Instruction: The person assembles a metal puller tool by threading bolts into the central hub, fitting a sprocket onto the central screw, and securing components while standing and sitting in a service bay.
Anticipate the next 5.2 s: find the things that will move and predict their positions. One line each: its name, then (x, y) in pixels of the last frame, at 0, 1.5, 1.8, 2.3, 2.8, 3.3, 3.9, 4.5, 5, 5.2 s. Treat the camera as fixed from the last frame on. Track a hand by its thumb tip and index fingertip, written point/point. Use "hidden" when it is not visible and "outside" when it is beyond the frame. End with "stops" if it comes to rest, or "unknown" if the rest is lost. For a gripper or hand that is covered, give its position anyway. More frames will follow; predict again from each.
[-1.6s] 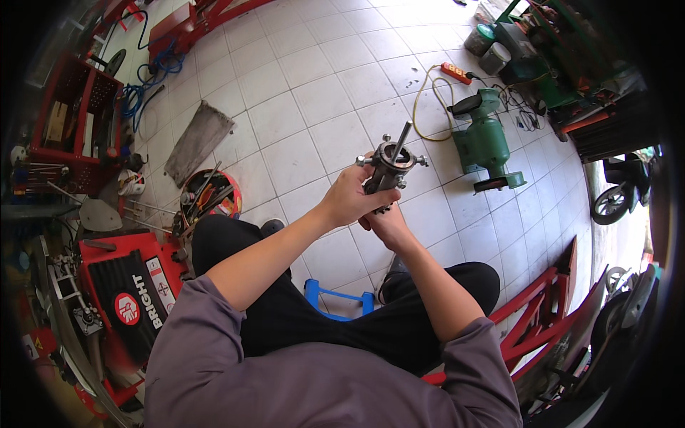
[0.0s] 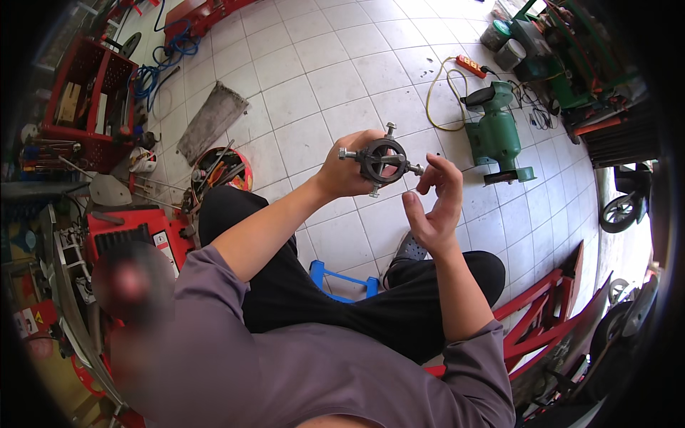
metal puller tool with bolts and threaded rod: (382, 162) (389, 157) (389, 158) (390, 153) (389, 151) (389, 152) (386, 153) (388, 146) (404, 155) (404, 155)
left hand: (395, 173)/(388, 147) (396, 180)/(394, 165) (397, 183)/(393, 167) (401, 184)/(398, 163) (405, 183)/(397, 165) (405, 186)/(396, 168) (407, 181)/(396, 172) (401, 181)/(383, 158) (402, 179)/(387, 144) (407, 184)/(389, 143)
right hand: (402, 194)/(426, 157) (407, 175)/(416, 158) (410, 176)/(419, 162) (414, 172)/(421, 155) (421, 161)/(430, 153) (415, 166)/(419, 149) (422, 156)/(424, 149) (417, 172)/(432, 154) (415, 174)/(423, 173) (417, 173)/(424, 175)

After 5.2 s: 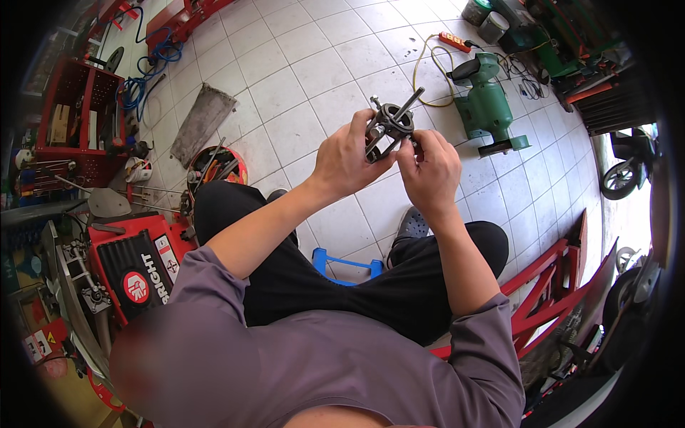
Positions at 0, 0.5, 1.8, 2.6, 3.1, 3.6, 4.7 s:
metal puller tool with bolts and threaded rod: (390, 127) (389, 129) (376, 136) (374, 168) (522, 103) hidden (604, 53)
left hand: (396, 156)/(373, 117) (398, 154)/(373, 112) (392, 165)/(375, 127) (377, 192)/(373, 161) (563, 160)/(506, 97) unknown
right hand: (404, 143)/(411, 144) (408, 144)/(410, 148) (417, 134)/(428, 121) (409, 123)/(413, 118) (589, 177)/(580, 215) unknown

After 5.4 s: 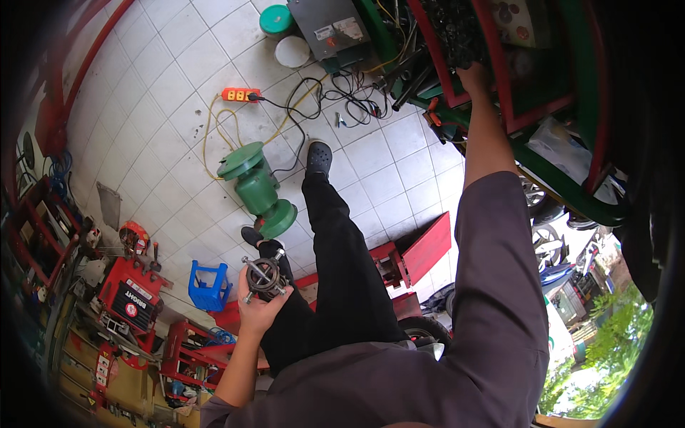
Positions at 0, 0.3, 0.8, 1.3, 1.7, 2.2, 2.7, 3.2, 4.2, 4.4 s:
metal puller tool with bolts and threaded rod: (263, 276) (254, 286) (286, 284) (234, 372) (226, 389) (228, 343) (275, 285) (283, 283) (250, 314) (194, 349)
silver hex nut: hidden (442, 41) (332, 218) (233, 399) (220, 406) (221, 366) hidden hidden hidden hidden
left hand: (287, 289)/(264, 269) (280, 298)/(254, 276) (295, 305)/(268, 271) (242, 377)/(217, 366) (238, 392)/(210, 384) (238, 352)/(214, 336) (285, 301)/(269, 274) (293, 297)/(275, 269) (260, 328)/(241, 304) (208, 361)/(187, 340)
right hand: (464, 69)/(467, 69) (448, 43)/(440, 40) (333, 229)/(326, 207) (240, 401)/(226, 397) (227, 409)/(216, 405) (227, 370)/(220, 363) (428, 68)/(418, 76) (459, 72)/(464, 75) (406, 105)/(408, 101) (217, 282)/(220, 275)

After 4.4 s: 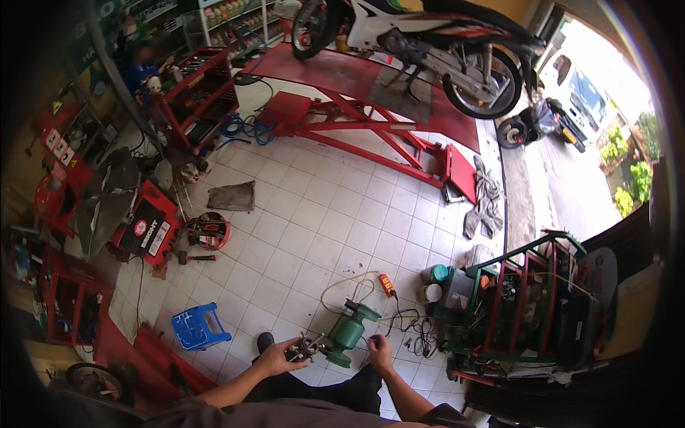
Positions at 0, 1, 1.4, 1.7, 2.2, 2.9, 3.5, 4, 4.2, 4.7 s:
metal puller tool with bolts and threaded rod: (304, 349) (168, 342) (163, 348) (161, 345) (160, 337) (174, 344) (170, 329) (164, 321) stops
small steel hex nut: hidden (127, 343) (125, 354) (124, 354) (174, 334) (142, 352) hidden hidden hidden hidden
left hand: (306, 366)/(299, 339) (172, 367)/(162, 322) (169, 371)/(157, 328) (163, 362)/(154, 325) (164, 358)/(153, 318) (178, 367)/(169, 329) (177, 351)/(172, 318) (171, 344)/(166, 311) stops
right hand: (368, 338)/(369, 338) (130, 349)/(122, 334) (129, 360)/(119, 345) (125, 359)/(121, 347) (123, 380)/(143, 355) (147, 365)/(141, 350) (135, 342)/(154, 352) (138, 333)/(146, 319) (148, 333)/(157, 335) (135, 326)/(148, 333)

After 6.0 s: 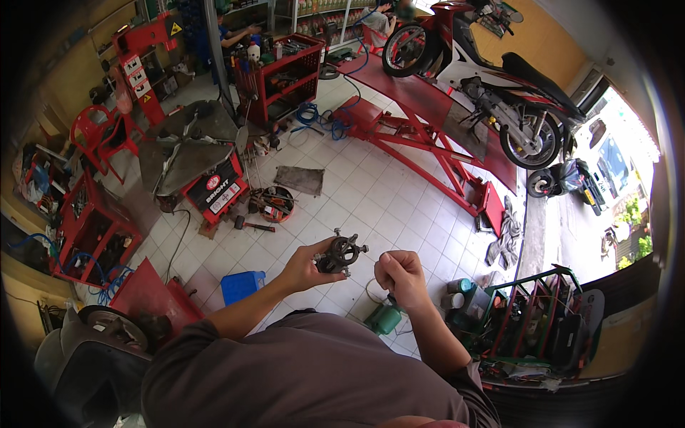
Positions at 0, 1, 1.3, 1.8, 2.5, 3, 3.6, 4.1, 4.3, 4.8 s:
metal puller tool with bolts and threaded rod: (340, 254) (345, 254) (342, 255) (334, 254) (330, 260) (331, 260) (332, 256) (335, 260) (338, 264) (341, 269)
small steel hex nut: hidden (353, 246) (350, 249) (341, 247) (336, 256) (337, 256) (337, 252) (340, 256) (345, 262) (346, 266)
left hand: (344, 281)/(342, 243) (348, 279)/(347, 241) (345, 281)/(345, 242) (340, 279)/(337, 242) (333, 282)/(329, 245) (334, 284)/(329, 246) (334, 281)/(328, 242) (335, 282)/(331, 245) (333, 283)/(330, 247) (335, 282)/(338, 249)
right hand: (377, 257)/(368, 260) (370, 259)/(364, 258) (364, 257)/(357, 247) (363, 259)/(358, 254) (346, 265)/(345, 269) (355, 270)/(354, 250) (355, 265)/(355, 256) (355, 269)/(353, 254) (352, 272)/(351, 260) (349, 271)/(350, 260)

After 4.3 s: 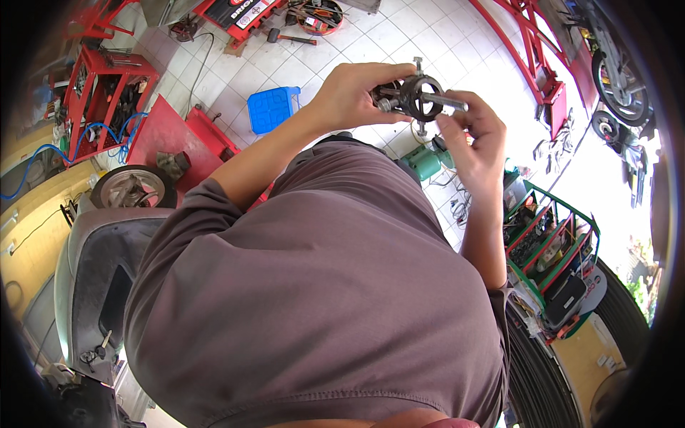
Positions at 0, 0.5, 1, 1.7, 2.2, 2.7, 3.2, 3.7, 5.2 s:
metal puller tool with bolts and threaded rod: (414, 97) (418, 105) (417, 111) (419, 115) (422, 118) (422, 125) (422, 116) (410, 93) (401, 91)
left hand: (400, 122)/(407, 69) (404, 121)/(421, 76) (396, 114)/(420, 80) (394, 118)/(422, 87) (396, 131)/(425, 90) (394, 139)/(426, 98) (400, 130)/(425, 89) (408, 132)/(415, 107) (343, 22)/(369, 59)
right hand: (440, 117)/(442, 98) (434, 113)/(439, 99) (434, 120)/(436, 107) (440, 127)/(441, 111) (440, 130)/(443, 117) (441, 135)/(441, 123) (439, 128)/(443, 117) (480, 126)/(485, 108) (379, 119)/(390, 120)

